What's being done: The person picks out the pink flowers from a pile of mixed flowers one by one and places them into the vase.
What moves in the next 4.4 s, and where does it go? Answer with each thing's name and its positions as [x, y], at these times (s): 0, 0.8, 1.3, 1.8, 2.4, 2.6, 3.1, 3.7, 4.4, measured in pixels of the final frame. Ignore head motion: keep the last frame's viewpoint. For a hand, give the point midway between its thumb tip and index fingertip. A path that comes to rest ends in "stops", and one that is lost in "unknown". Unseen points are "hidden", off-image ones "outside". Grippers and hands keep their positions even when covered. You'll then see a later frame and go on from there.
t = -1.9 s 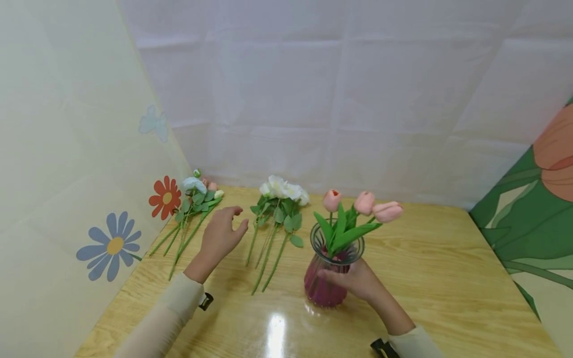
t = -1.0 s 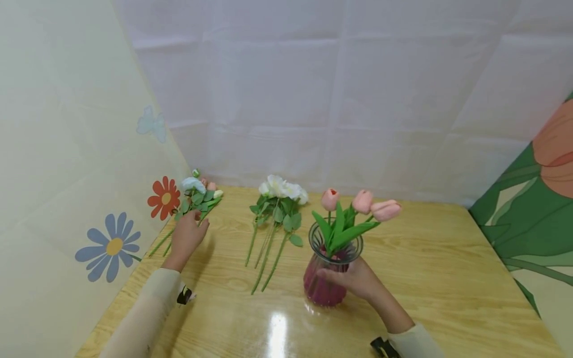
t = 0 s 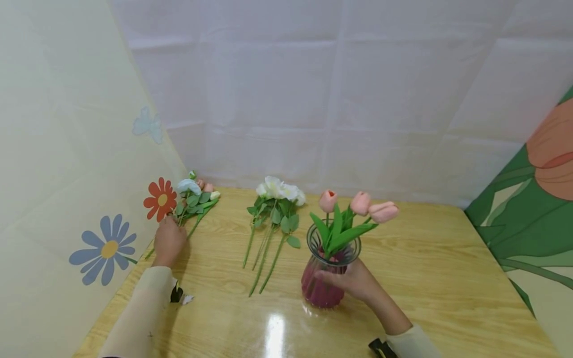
light blue rose: [184, 199] [182, 199] [184, 193] [203, 182] [234, 192] [236, 197] [238, 205] stops
left hand: [188, 225] [182, 233] [185, 220] [204, 210] [231, 218] [234, 223] [235, 232] [236, 236] [202, 231]

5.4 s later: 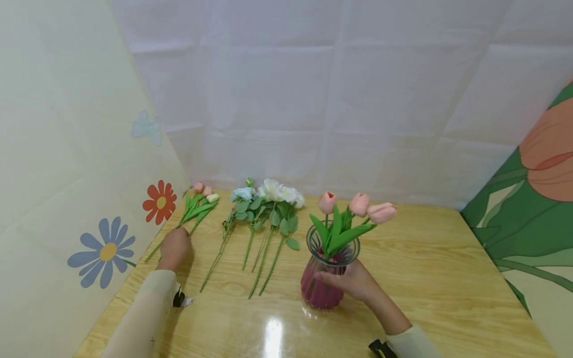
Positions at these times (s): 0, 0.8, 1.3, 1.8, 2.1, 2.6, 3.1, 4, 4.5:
pink tulip: [197, 204] [198, 205] [200, 203] [202, 198] [202, 197] [203, 192] [207, 192] [204, 185] [209, 190]
cream white tulip: [200, 210] [201, 207] [206, 203] [206, 199] [206, 198] [206, 198] [209, 197] [201, 192] [206, 189]
left hand: [199, 240] [203, 234] [207, 225] [208, 223] [208, 224] [208, 225] [208, 226] [198, 217] [197, 210]

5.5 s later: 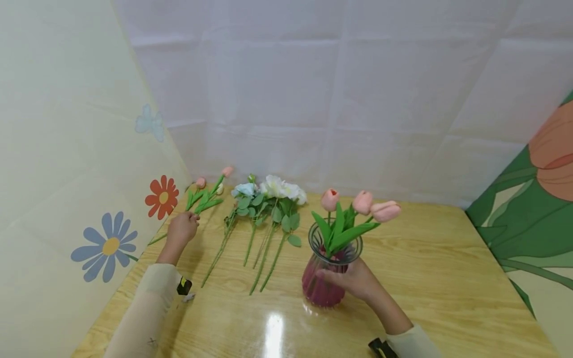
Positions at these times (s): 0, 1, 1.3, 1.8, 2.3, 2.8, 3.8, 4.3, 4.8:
pink tulip: [212, 193] [213, 177] [215, 173] [227, 169] [238, 159] [247, 150] [275, 135] [296, 147] [311, 165]
left hand: [208, 218] [221, 211] [228, 211] [242, 207] [258, 204] [274, 201] [304, 192] [320, 201] [329, 215]

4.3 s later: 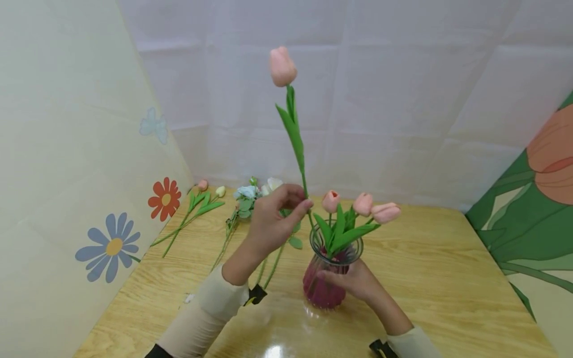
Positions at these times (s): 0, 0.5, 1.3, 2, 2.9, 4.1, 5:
pink tulip: [298, 149] [313, 167] [328, 187] [316, 224] stops
left hand: [321, 202] [330, 216] [338, 234] [325, 238] [284, 226] [240, 216] [215, 219]

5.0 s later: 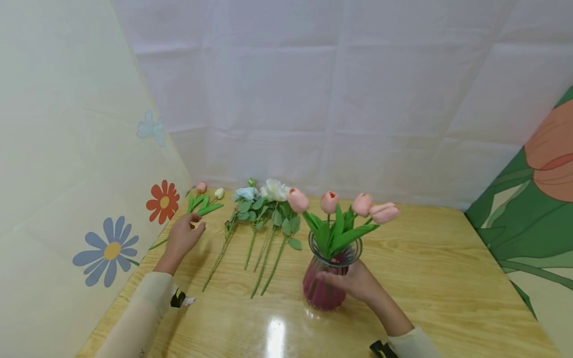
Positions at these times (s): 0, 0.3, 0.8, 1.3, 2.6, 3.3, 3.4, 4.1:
cream white tulip: [204, 209] [204, 209] [204, 209] [204, 209] [202, 208] [204, 202] [204, 202] [216, 198]
left hand: [214, 221] [207, 222] [197, 225] [189, 234] [191, 231] [199, 227] [202, 227] [213, 223]

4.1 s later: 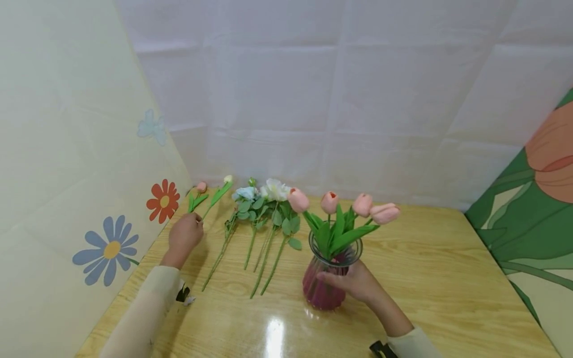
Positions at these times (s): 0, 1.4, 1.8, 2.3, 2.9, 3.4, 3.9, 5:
cream white tulip: [216, 198] [249, 200] [253, 205] [255, 209] stops
left hand: [213, 223] [249, 229] [254, 232] [258, 235] [253, 234] [237, 231] [222, 228] [196, 229]

